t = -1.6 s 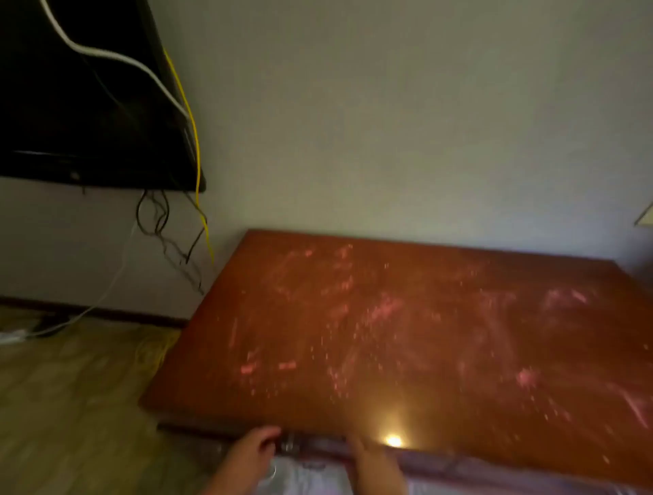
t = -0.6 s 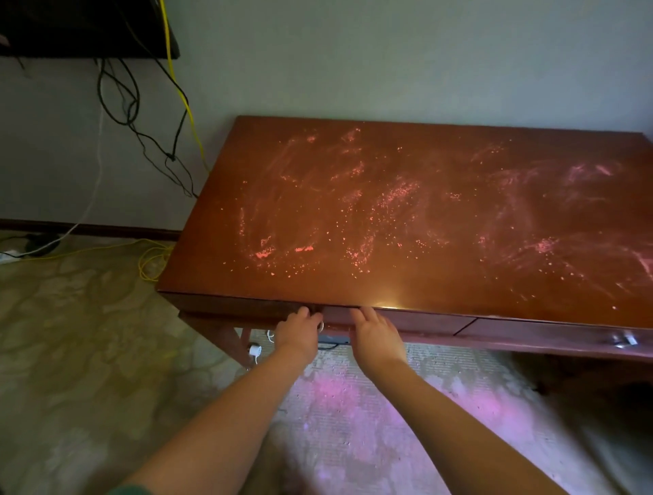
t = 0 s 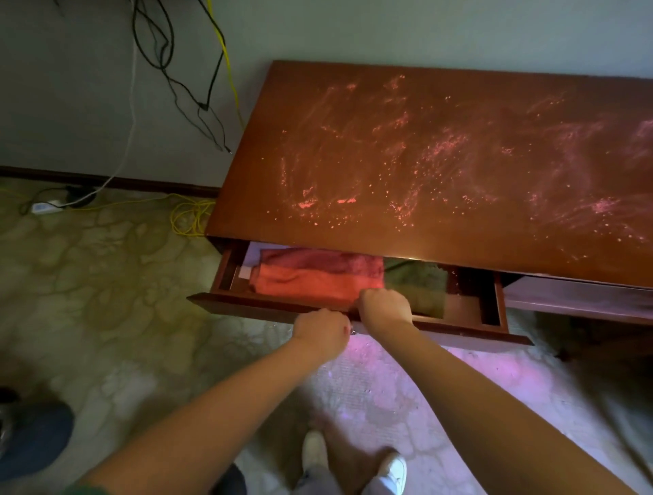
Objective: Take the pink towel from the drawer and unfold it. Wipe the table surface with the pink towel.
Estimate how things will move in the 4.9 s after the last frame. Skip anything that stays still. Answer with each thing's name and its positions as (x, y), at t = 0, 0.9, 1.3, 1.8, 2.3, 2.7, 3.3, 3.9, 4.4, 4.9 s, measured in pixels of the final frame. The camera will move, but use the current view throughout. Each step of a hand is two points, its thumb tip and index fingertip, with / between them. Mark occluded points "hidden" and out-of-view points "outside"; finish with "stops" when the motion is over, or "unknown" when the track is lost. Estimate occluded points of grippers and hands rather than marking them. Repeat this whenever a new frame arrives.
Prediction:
pink towel: (318, 276) (310, 306) (300, 254) (273, 69) (288, 177) (286, 187) (287, 188) (287, 188) (289, 187) (286, 194)
wooden drawer with metal handle: (359, 301) (329, 310) (329, 310) (329, 310) (329, 310) (329, 310) (352, 322) (358, 266) (322, 248) (300, 252)
left hand: (345, 323)/(344, 327) (278, 290)/(279, 275) (256, 233)/(245, 230) (191, 5)/(199, 8) (220, 206)/(226, 201) (225, 234)/(242, 232) (271, 353)/(295, 309) (286, 273)/(296, 208) (299, 263)/(298, 198) (273, 201)/(257, 184)
right hand: (373, 302)/(367, 299) (361, 289)/(354, 281) (358, 227)/(360, 220) outside (329, 196)/(323, 201) (322, 224)/(321, 226) (327, 364)/(324, 309) (348, 311)/(332, 243) (334, 273)/(323, 214) (306, 222)/(306, 229)

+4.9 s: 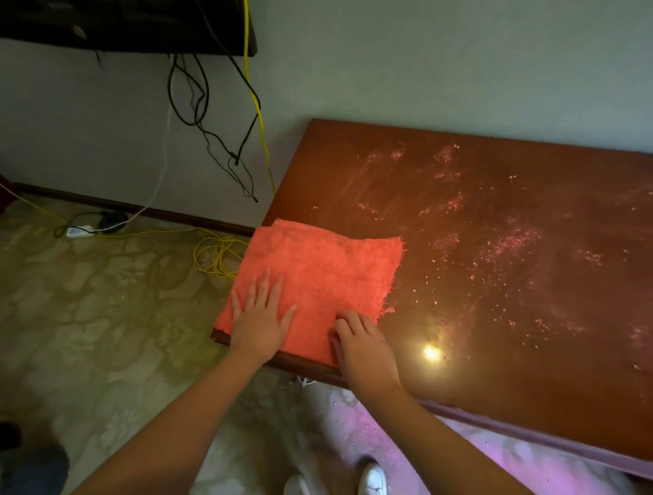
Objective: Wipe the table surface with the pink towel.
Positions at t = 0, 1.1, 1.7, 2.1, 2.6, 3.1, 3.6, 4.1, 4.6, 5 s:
pink towel: (311, 289) (319, 280) (335, 217) (343, 183) (350, 152) (376, 155) (389, 160) (392, 181) (392, 207) (389, 237)
left hand: (295, 305)/(278, 273) (312, 277)/(296, 256) (330, 208)/(315, 194) (339, 171)/(324, 163) (348, 129)/(335, 115) (375, 125)/(360, 122) (385, 138)/(378, 122) (386, 168)/(379, 149) (385, 196)/(378, 174) (381, 229)/(374, 203)
right hand: (332, 340)/(332, 341) (323, 274)/(345, 258) (339, 198)/(353, 194) (345, 163)/(358, 150) (358, 129)/(366, 120) (389, 129)/(394, 127) (398, 142)/(405, 126) (400, 175)/(407, 155) (399, 204)/(409, 182) (394, 236)/(407, 213)

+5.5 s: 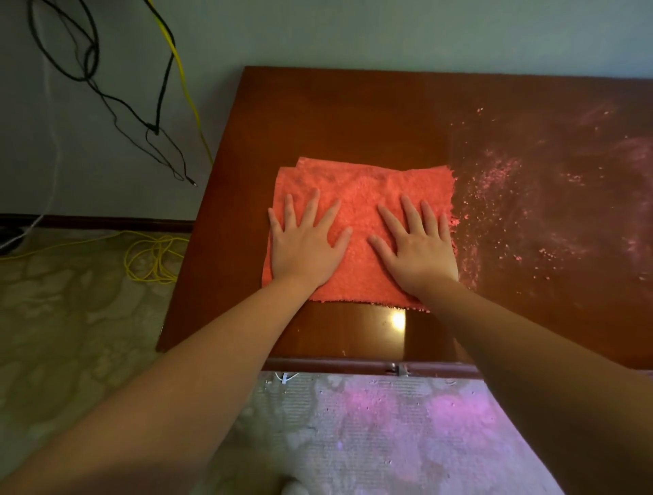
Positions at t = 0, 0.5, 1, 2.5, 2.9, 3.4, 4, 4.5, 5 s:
pink towel: (361, 235) (373, 305) (463, 343) (490, 258) (480, 206) (461, 146) (454, 115) (458, 112) (519, 115)
left hand: (351, 226)/(337, 192) (357, 304)/(338, 262) (444, 363)/(422, 348) (478, 219)/(443, 186) (470, 170)/(440, 141) (454, 114)/(429, 90) (447, 78)/(425, 73) (444, 75)/(426, 73) (512, 81)/(488, 65)
right hand: (370, 235)/(381, 200) (384, 314)/(390, 268) (481, 377)/(491, 323) (492, 223)/(518, 195) (482, 173)/(505, 150) (463, 116)/(483, 98) (458, 80)/(470, 72) (463, 79)/(461, 69) (525, 85)/(524, 71)

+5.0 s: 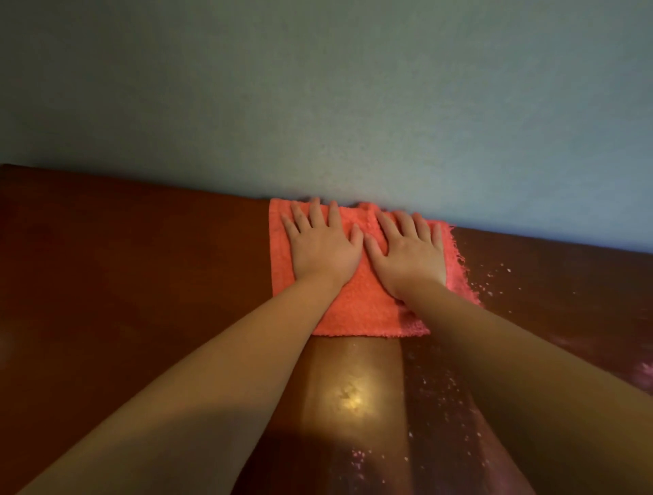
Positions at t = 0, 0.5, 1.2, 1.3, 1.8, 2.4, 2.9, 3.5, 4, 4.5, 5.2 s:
pink towel: (365, 270) (377, 290) (379, 411) (379, 437) outside outside outside outside outside outside outside
left hand: (353, 224)/(328, 196) (367, 254)/(365, 224) (371, 370)/(371, 322) (371, 396)/(370, 343) outside outside outside outside outside outside outside
right hand: (367, 234)/(379, 208) (379, 260)/(390, 228) (384, 381)/(404, 332) (384, 406)/(405, 353) outside outside outside outside outside outside outside

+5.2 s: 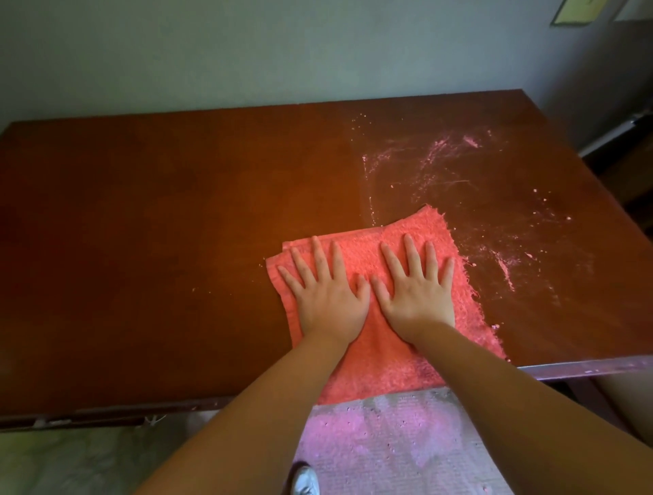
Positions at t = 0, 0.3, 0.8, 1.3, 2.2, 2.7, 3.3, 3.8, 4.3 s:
pink towel: (375, 309) (356, 321) (291, 324) (331, 301) (377, 247) (371, 197) (340, 149) (318, 138) (402, 134)
left hand: (361, 275)/(332, 240) (338, 310)/(308, 285) (263, 285)/(204, 268) (315, 256)/(280, 222) (358, 204)/(312, 186) (359, 160)/(322, 143) (316, 118)/(277, 111) (284, 101)/(261, 110) (378, 98)/(350, 94)
right hand: (375, 276)/(384, 239) (350, 300)/(363, 258) (286, 303)/(304, 259) (327, 276)/(330, 240) (376, 215)/(385, 191) (371, 164)/(374, 151) (339, 123)/(347, 105) (318, 104)/(323, 103) (396, 98)/(398, 99)

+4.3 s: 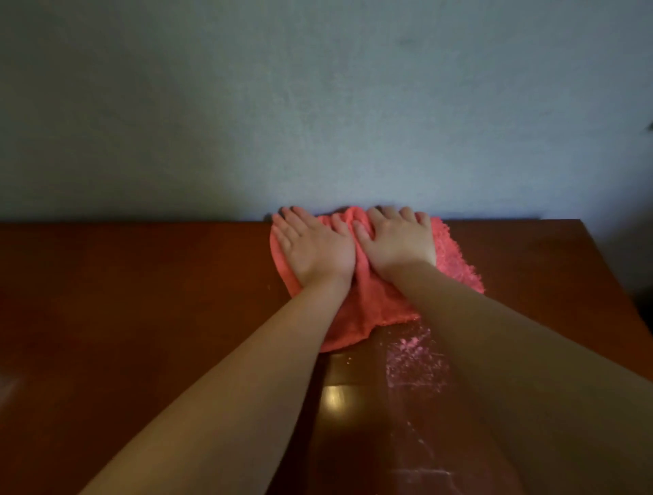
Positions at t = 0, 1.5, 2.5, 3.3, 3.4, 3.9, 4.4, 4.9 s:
pink towel: (365, 276) outside outside outside outside outside outside outside
left hand: (329, 219)/(287, 208) outside/(364, 446) outside outside outside outside outside outside/(497, 448)
right hand: (356, 222)/(367, 214) outside/(417, 467) outside outside outside outside outside outside

